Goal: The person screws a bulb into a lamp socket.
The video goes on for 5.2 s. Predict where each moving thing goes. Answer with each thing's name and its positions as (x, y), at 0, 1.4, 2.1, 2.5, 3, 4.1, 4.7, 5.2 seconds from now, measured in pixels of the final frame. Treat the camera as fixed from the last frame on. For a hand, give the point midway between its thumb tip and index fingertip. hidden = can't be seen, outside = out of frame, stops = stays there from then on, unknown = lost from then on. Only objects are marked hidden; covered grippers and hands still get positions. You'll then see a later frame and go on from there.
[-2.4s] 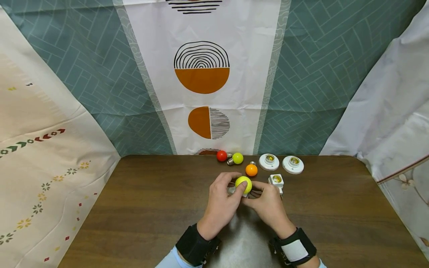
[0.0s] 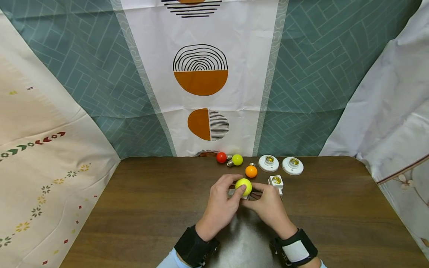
white square plug-in socket: (245, 197) (234, 193) (235, 194) (235, 195) (245, 198) (234, 192) (235, 193) (245, 197)

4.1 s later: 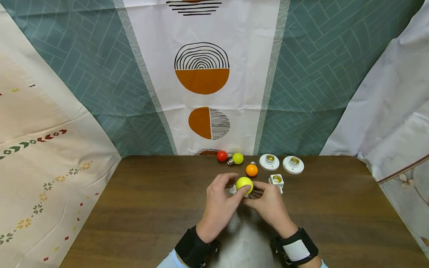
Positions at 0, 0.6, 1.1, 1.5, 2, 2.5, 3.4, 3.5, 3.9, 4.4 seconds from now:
white square plug-in socket: (235, 191) (235, 191) (246, 196) (245, 196) (237, 192) (236, 192) (247, 196) (246, 196) (235, 192) (235, 193)

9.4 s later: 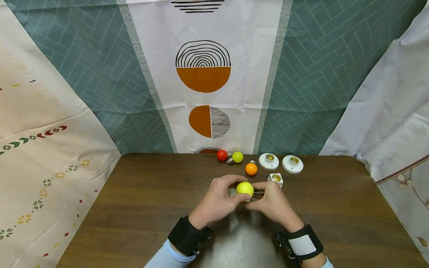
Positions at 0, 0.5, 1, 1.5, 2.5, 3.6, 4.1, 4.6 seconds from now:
yellow light bulb: (245, 190) (245, 189) (244, 186) (244, 188) (248, 184) (244, 191) (241, 189) (213, 163)
white square plug-in socket: hidden hidden (235, 191) (234, 192) (241, 191) (239, 200) (237, 198) (216, 173)
left hand: (248, 190) (247, 187) (248, 185) (248, 189) (239, 183) (237, 200) (235, 198) (212, 175)
right hand: (241, 199) (241, 196) (242, 192) (241, 196) (243, 191) (241, 197) (239, 193) (244, 179)

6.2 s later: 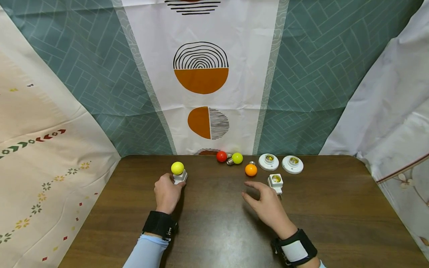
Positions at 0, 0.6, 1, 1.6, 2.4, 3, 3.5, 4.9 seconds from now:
left hand: (177, 181) (177, 182) (176, 168) (215, 172) (229, 182) (228, 188) (226, 188) (253, 176)
right hand: (242, 189) (242, 189) (243, 186) (258, 176) (274, 180) (273, 185) (275, 183) (273, 181)

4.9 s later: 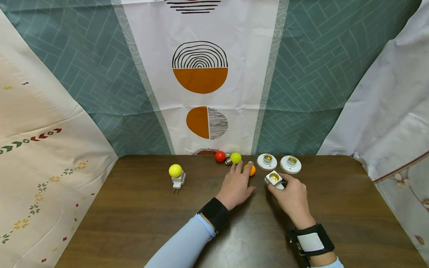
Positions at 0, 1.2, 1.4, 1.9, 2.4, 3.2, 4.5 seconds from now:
orange light bulb: (251, 170) (240, 170) (237, 172) (233, 181) (227, 179) (233, 171) (245, 180)
white square plug-in socket: (274, 179) (265, 182) (262, 184) (258, 184) (257, 184) (253, 185) (253, 191)
left hand: (251, 176) (246, 179) (242, 182) (233, 183) (227, 179) (234, 168) (248, 178)
right hand: (272, 181) (263, 183) (260, 185) (255, 185) (254, 186) (251, 186) (247, 189)

